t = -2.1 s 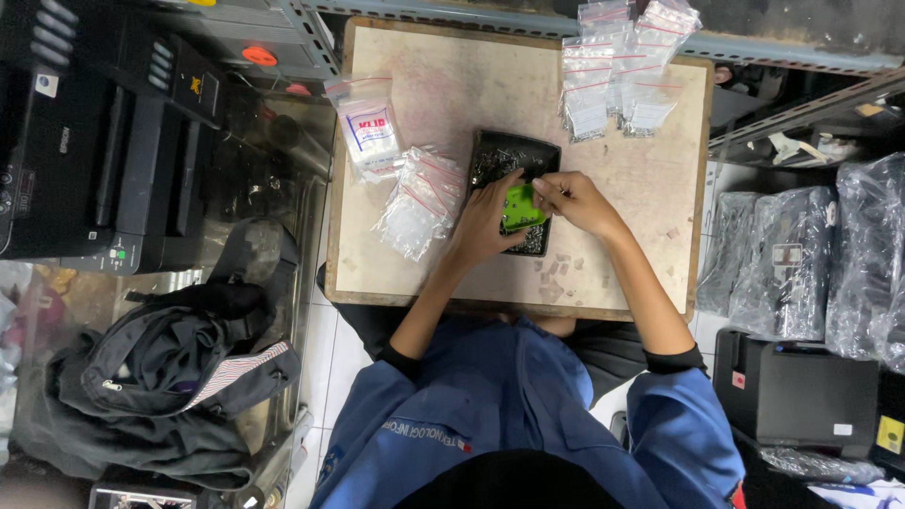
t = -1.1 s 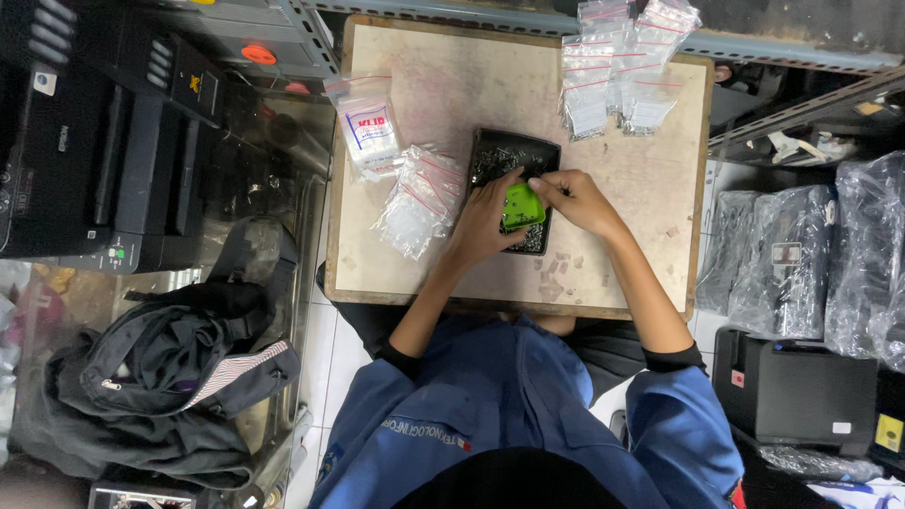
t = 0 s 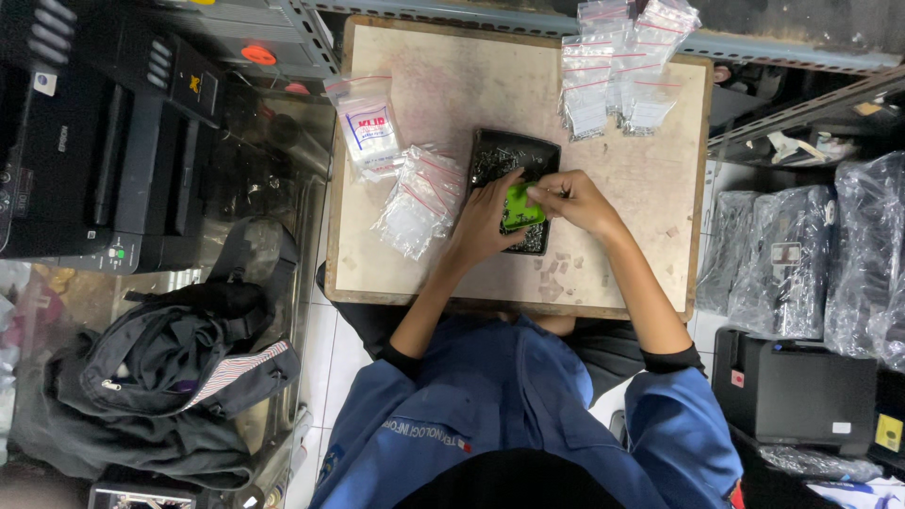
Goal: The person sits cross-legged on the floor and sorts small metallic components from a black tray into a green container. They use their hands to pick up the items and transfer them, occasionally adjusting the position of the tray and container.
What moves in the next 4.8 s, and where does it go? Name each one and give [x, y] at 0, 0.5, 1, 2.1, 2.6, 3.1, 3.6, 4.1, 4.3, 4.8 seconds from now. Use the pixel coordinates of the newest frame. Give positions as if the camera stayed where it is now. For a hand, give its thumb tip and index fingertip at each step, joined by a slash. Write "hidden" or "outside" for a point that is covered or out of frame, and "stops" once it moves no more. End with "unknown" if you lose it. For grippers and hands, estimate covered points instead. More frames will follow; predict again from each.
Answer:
right hand: [527, 191]/[527, 200] [528, 189]/[522, 188] [536, 186]/[527, 193] [538, 181]/[526, 180] [544, 185]/[526, 177] [547, 185]/[527, 177] [542, 172]/[535, 180] [534, 171]/[530, 181] [525, 190]/[523, 192] [523, 191]/[523, 194]

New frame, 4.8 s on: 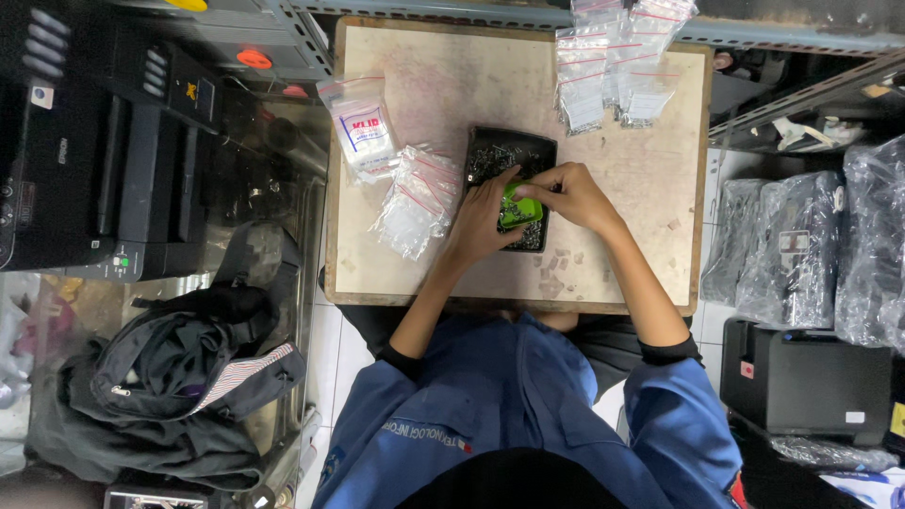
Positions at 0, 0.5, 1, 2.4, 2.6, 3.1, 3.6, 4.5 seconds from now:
handful of small metal screws: hidden hidden [543, 164] [549, 168] [560, 171] [560, 172] [560, 172] [544, 169]
right hand: [517, 190]/[518, 192] [521, 198]/[518, 183] [548, 177]/[529, 144] [540, 176]/[527, 163] [535, 182]/[527, 172] [530, 181]/[533, 182] [532, 183]/[531, 176] [542, 183]/[525, 160]

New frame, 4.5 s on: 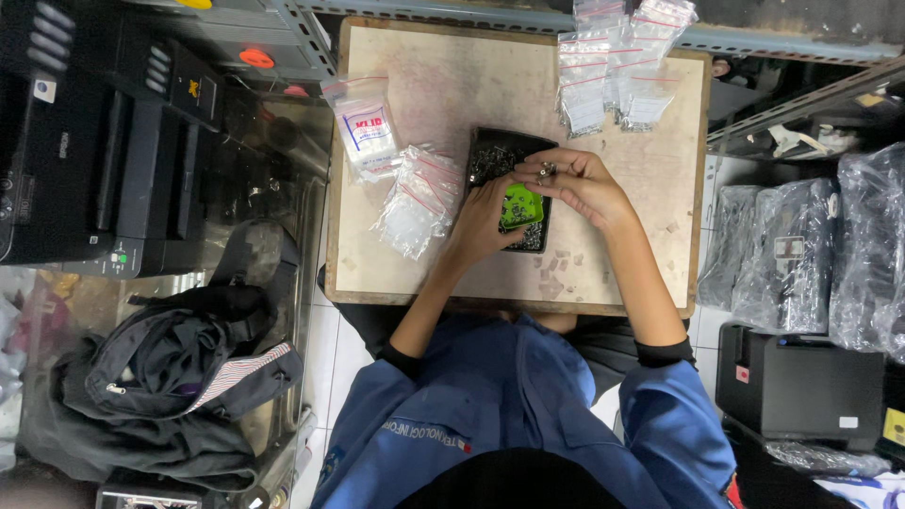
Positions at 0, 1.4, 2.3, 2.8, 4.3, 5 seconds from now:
small clear zip bag: hidden hidden hidden hidden [420, 199] [449, 208]
left hand: [523, 226]/[518, 178] [525, 224]/[520, 177] [523, 225]/[518, 174] [522, 227]/[520, 172] [437, 222]/[396, 182] [481, 211]/[441, 168]
right hand: [544, 184]/[527, 160] [532, 192]/[533, 171] [540, 163]/[527, 160] [527, 159]/[513, 152] [502, 241]/[539, 207] [512, 233]/[561, 198]

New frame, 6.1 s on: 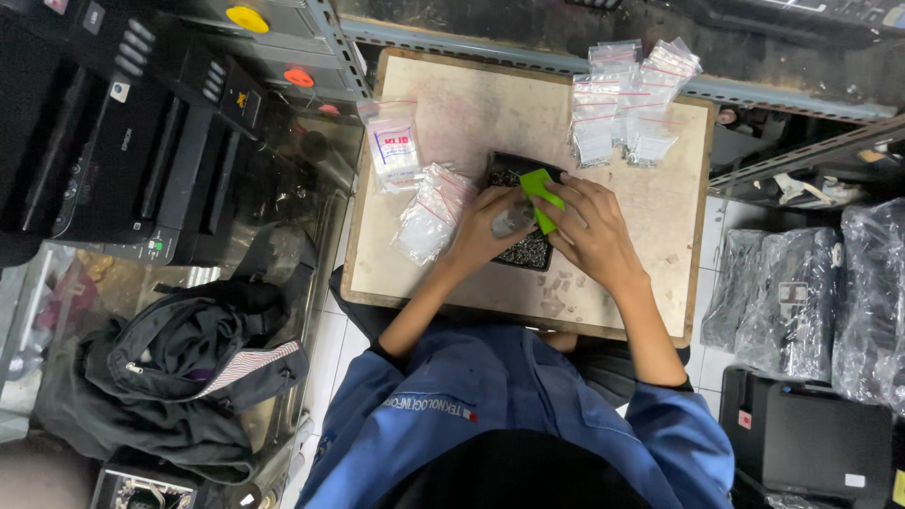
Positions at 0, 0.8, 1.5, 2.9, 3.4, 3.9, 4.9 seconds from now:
small green plastic container: [543, 198] [593, 220] [535, 217] stops
small clear zip bag: [512, 218] [477, 207] [502, 231] [523, 233] [524, 243] [524, 243] [532, 267]
left hand: [531, 225]/[525, 186] [487, 205]/[483, 173] [498, 222]/[516, 197] [512, 224]/[514, 224] [527, 235]/[533, 236] [527, 232]/[529, 233] [530, 258]/[519, 256]
right hand: [546, 218]/[533, 199] [570, 234]/[618, 225] [542, 266]/[571, 246] [543, 228]/[547, 233] [528, 234]/[533, 231] [525, 238]/[533, 235] [546, 264]/[555, 265]

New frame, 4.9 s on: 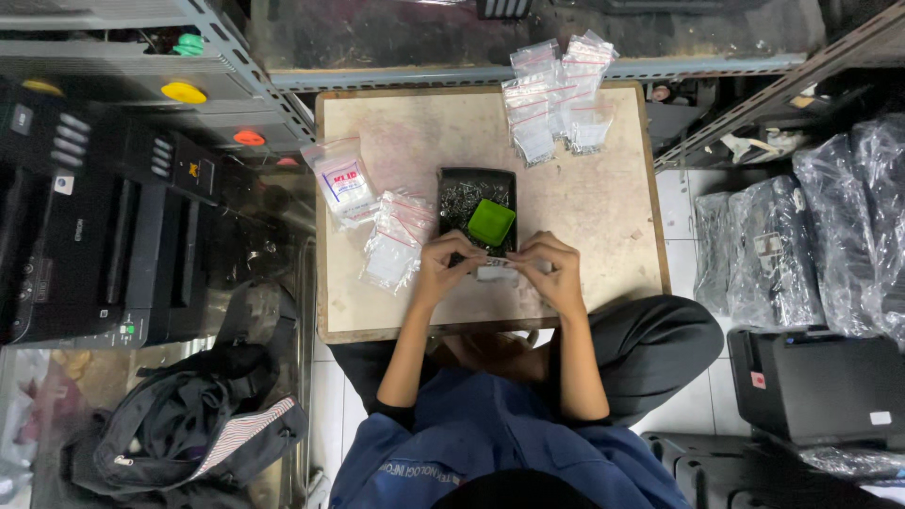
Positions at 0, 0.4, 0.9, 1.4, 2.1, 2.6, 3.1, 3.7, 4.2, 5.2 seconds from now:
small green plastic container: [491, 222] [491, 222] [491, 222] [475, 221] [433, 196] [444, 199] [448, 198] [450, 200] [453, 200] [475, 209]
small clear zip bag: [495, 269] [554, 225] [546, 144] stops
handful of small metal screws: hidden hidden hidden hidden hidden hidden [496, 223] [504, 225] [514, 218] [533, 204]
left hand: [488, 260]/[477, 260] [450, 247]/[459, 244] [453, 269]/[449, 259] [477, 256]/[443, 215] [444, 211]/[409, 190] [458, 212]/[419, 189] [458, 214]/[419, 188] [462, 215]/[424, 190] [465, 215]/[427, 190] [482, 228]/[450, 195]
right hand: [504, 262]/[513, 261] [575, 208]/[569, 212] [561, 167]/[565, 160] [472, 252]/[477, 183] [444, 244]/[446, 210] [445, 244]/[466, 252] [492, 195]/[503, 208] [507, 193]/[511, 203] [492, 201]/[502, 221] [529, 191]/[511, 187]

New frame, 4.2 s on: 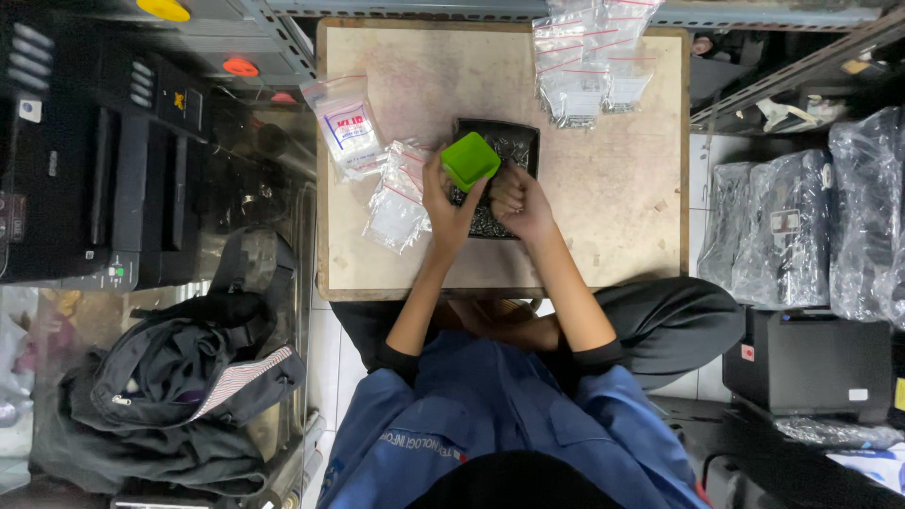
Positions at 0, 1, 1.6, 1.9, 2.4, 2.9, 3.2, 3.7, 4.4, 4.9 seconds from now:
small green plastic container: [470, 160] [495, 173] [513, 185] [534, 202] stops
handful of small metal screws: [535, 184] [558, 170] [561, 162] [563, 167] [559, 182] [572, 174] [574, 174] [575, 176] [567, 193] [570, 192]
left hand: [483, 178]/[442, 146] [502, 195]/[469, 155] [523, 206]/[501, 159] [541, 224]/[525, 175] [536, 227]/[520, 175] stops
right hand: [511, 162]/[520, 185] [555, 154]/[534, 148] [543, 179]/[534, 166] [530, 179]/[533, 171] [536, 169]/[534, 169] [545, 185]/[540, 176] [541, 181]/[545, 183] [535, 185]/[559, 194] [550, 174]/[543, 190] [551, 164]/[540, 191]

